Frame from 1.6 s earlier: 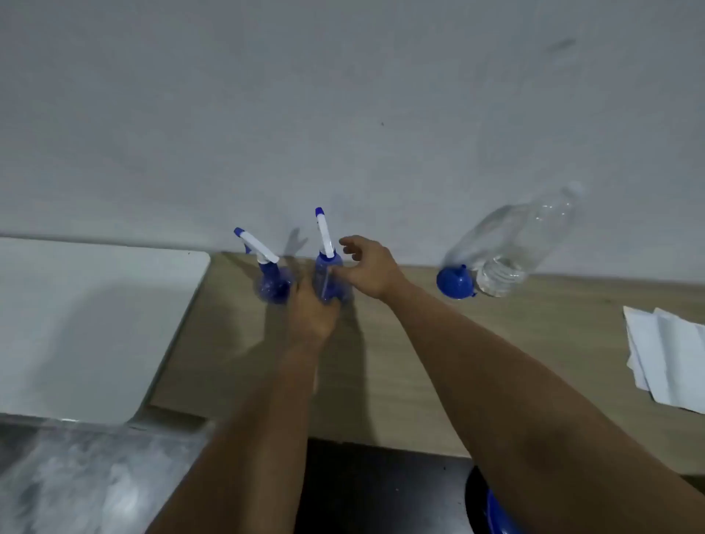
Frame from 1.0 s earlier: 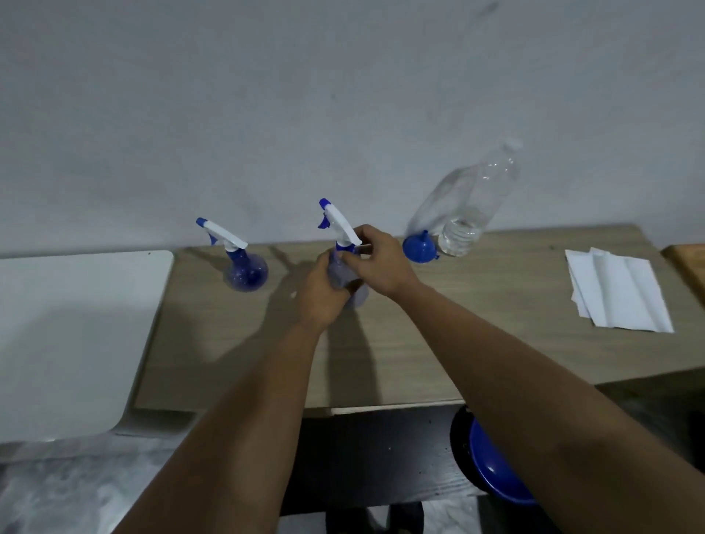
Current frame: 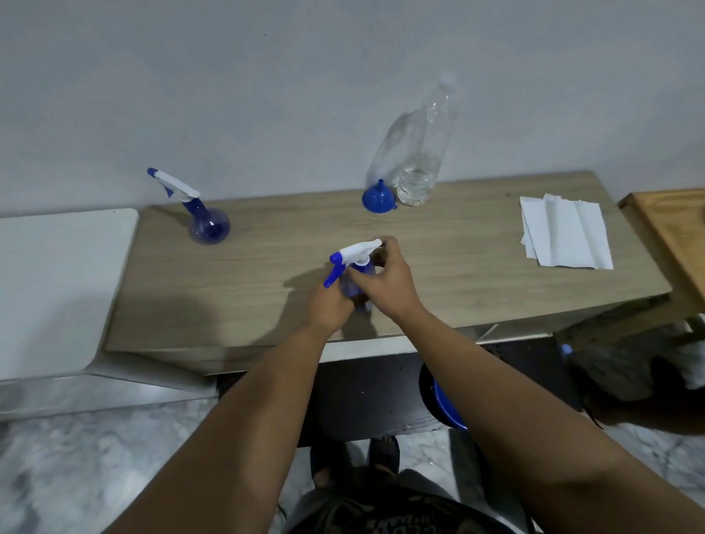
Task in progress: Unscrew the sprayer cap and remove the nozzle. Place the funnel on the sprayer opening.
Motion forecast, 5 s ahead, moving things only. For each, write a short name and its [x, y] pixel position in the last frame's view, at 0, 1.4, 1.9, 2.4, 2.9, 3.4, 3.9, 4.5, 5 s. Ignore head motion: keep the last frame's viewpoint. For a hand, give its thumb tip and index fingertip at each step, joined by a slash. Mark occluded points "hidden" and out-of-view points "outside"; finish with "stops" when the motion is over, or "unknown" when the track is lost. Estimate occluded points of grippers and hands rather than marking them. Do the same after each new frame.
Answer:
tall translucent blue spray bottle: [355, 285] [362, 287] [362, 285] [359, 266] [356, 242] [356, 240] [365, 268] [364, 277] [369, 269]
white and dark blue trigger nozzle: [355, 255] [391, 177] [402, 285] [407, 297] stops
blue plastic funnel: [379, 198] [379, 198] [379, 198] [379, 198] [368, 206] [383, 229] [361, 206] [364, 238] [372, 235]
left hand: [355, 297]/[355, 286] [371, 302]/[360, 271] [367, 303]/[359, 274] [370, 287]/[359, 254] [362, 265]/[352, 237] [370, 268]/[358, 235] [376, 286]/[361, 263] [371, 289]/[365, 271] [314, 243]/[306, 220]
right hand: [350, 273]/[362, 256] [379, 186]/[381, 169] [415, 294]/[417, 289] [408, 251]/[416, 233] [378, 207]/[375, 188] [387, 238]/[390, 212] [358, 223]/[375, 192] [361, 268]/[378, 226] [425, 177]/[436, 152]

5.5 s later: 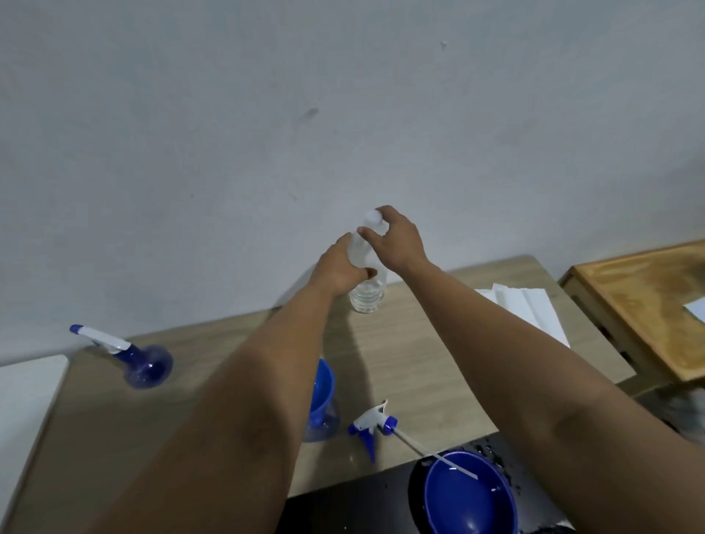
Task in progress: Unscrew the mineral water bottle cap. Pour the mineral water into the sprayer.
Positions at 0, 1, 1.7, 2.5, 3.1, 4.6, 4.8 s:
blue plastic funnel: [323, 385] [323, 385] [323, 385] [323, 385] [323, 385] [303, 393] [300, 390]
clear plastic water bottle: [369, 268] [413, 347] [416, 348] [415, 343] [414, 339] [382, 368] [399, 389]
white bottle cap: [373, 217] [434, 305] [440, 308] [438, 304] [475, 346] [456, 437] hidden
left hand: [375, 271]/[363, 247] [444, 343]/[409, 306] [451, 343]/[415, 303] [444, 339]/[417, 306] [442, 341]/[409, 300] [323, 436]/[289, 358] [319, 430]/[295, 374]
right hand: [360, 228]/[372, 216] [412, 311]/[419, 305] [421, 312]/[419, 300] [417, 311]/[422, 296] [452, 348]/[467, 348] [346, 375]/[349, 319] [358, 404]/[350, 346]

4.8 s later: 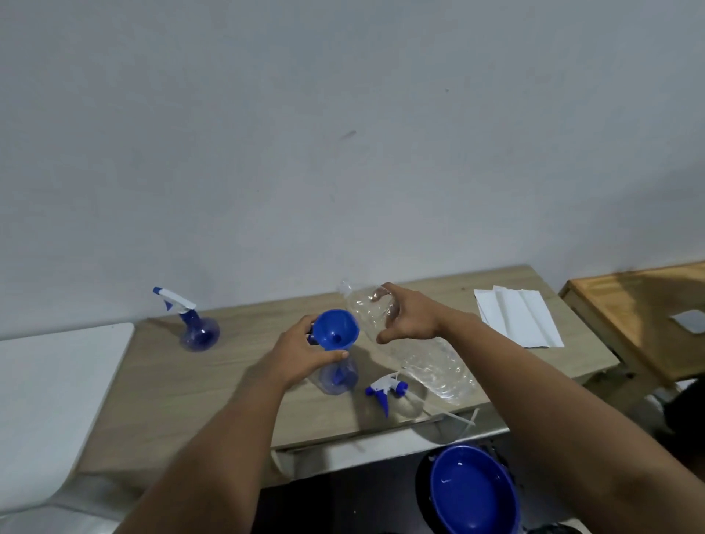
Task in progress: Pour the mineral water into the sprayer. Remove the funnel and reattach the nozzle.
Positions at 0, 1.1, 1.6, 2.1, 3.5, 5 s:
clear plastic water bottle: [410, 344] [424, 357] [427, 354] [428, 352] [404, 285] [401, 285]
left hand: [349, 358]/[330, 322] [356, 356]/[334, 318] [356, 354]/[331, 315] [355, 353]/[330, 315] [347, 364]/[337, 349] [337, 375]/[332, 360]
right hand: [378, 342]/[374, 302] [399, 359]/[390, 319] [404, 358]/[394, 317] [404, 360]/[394, 320] [389, 290]/[417, 265] [330, 360]/[322, 307]

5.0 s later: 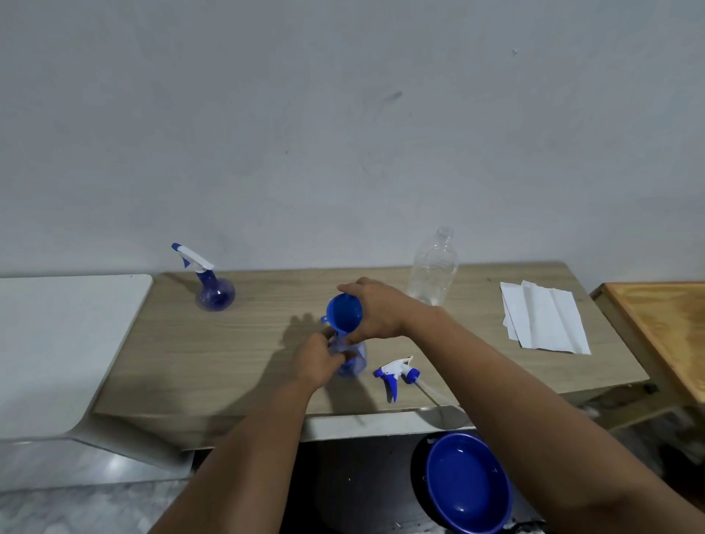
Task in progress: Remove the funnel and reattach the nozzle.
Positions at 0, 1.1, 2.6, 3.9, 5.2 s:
tall translucent blue spray bottle: [350, 357] [348, 349] [349, 360] [351, 371] [349, 372]
white and dark blue trigger nozzle: [394, 370] [394, 370] [397, 341] [346, 334] [347, 336]
blue plastic funnel: [344, 314] [381, 300] [371, 320] stops
left hand: [350, 356]/[346, 339] [354, 358]/[355, 335] [348, 371]/[351, 340] [342, 367]/[345, 351] [337, 366]/[345, 350]
right hand: [346, 341]/[342, 285] [375, 307]/[383, 284] [402, 351]/[410, 356] [348, 347]/[353, 337] [349, 350]/[350, 339]

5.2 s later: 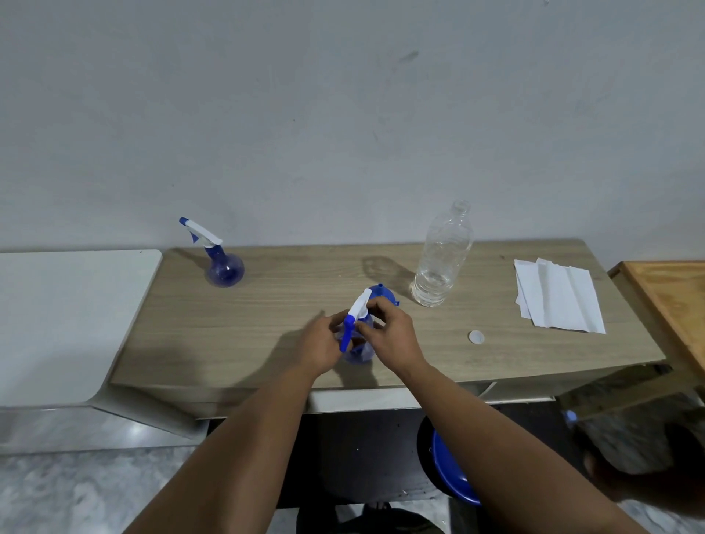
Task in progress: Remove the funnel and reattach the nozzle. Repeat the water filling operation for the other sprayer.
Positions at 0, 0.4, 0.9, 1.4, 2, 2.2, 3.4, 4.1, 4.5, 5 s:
tall translucent blue spray bottle: [359, 347] [361, 347] [376, 370] [370, 385] [353, 428] [349, 427] [291, 304] [282, 256] [282, 262] [282, 262]
white and dark blue trigger nozzle: [357, 312] [356, 311] [376, 313] [361, 313] [296, 359] [288, 358] [261, 231] [269, 216] [266, 221] [266, 221]
left hand: [347, 341]/[356, 326] [357, 346]/[359, 328] [375, 377]/[373, 343] [318, 356]/[302, 331] [260, 382]/[229, 363] [250, 382]/[216, 360] [295, 316]/[280, 292] [280, 264]/[269, 246] [246, 288]/[229, 272] [205, 278]/[207, 273]
right hand: [360, 326]/[360, 314] [358, 326]/[358, 314] [368, 330]/[356, 300] [351, 327]/[346, 321] [291, 371]/[304, 380] [286, 376]/[296, 376] [243, 243]/[250, 238] [268, 241]/[275, 231] [285, 256]/[289, 248] [195, 256]/[201, 247]

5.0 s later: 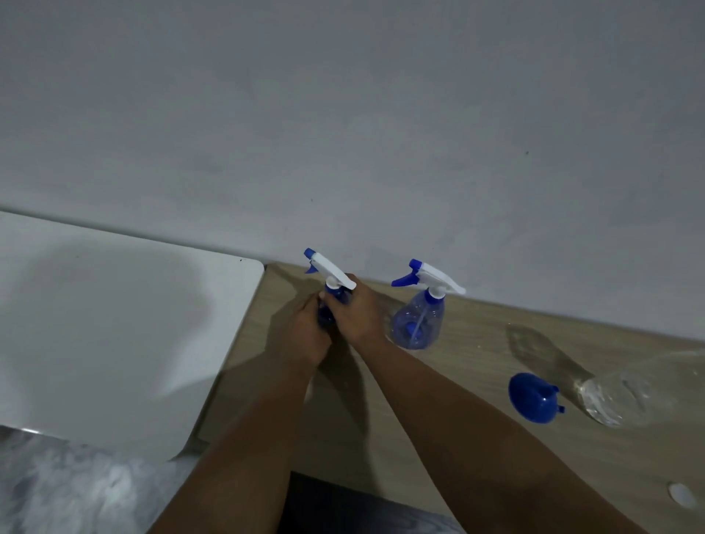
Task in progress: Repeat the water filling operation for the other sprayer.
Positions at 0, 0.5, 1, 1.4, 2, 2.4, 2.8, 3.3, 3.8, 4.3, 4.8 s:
small round blue spray bottle: [331, 309] [393, 372] [550, 479] [553, 484] [551, 484] [549, 483] [543, 481] [552, 476] [548, 482] [532, 463] [521, 452]
white and blue trigger nozzle: [329, 270] [411, 343] [599, 462] [607, 476] [607, 478] [601, 475] [599, 471] [674, 414] [596, 489] [601, 495] [601, 495]
left hand: [323, 322]/[324, 313] [404, 398]/[390, 355] [571, 510]/[567, 479] [581, 518]/[571, 493] [584, 514]/[569, 494] [574, 515]/[568, 492] [562, 507]/[553, 491] outside/[564, 486] outside/[568, 472] [568, 516]/[545, 448] [536, 487]/[524, 429]
right hand: [321, 296]/[328, 284] [393, 368]/[414, 358] [573, 485]/[587, 465] [582, 494]/[592, 478] [586, 503]/[595, 468] [587, 503]/[591, 465] [592, 500]/[592, 476] [671, 440]/[684, 434] [612, 514]/[613, 501] [585, 425]/[580, 390] [546, 421]/[538, 386]

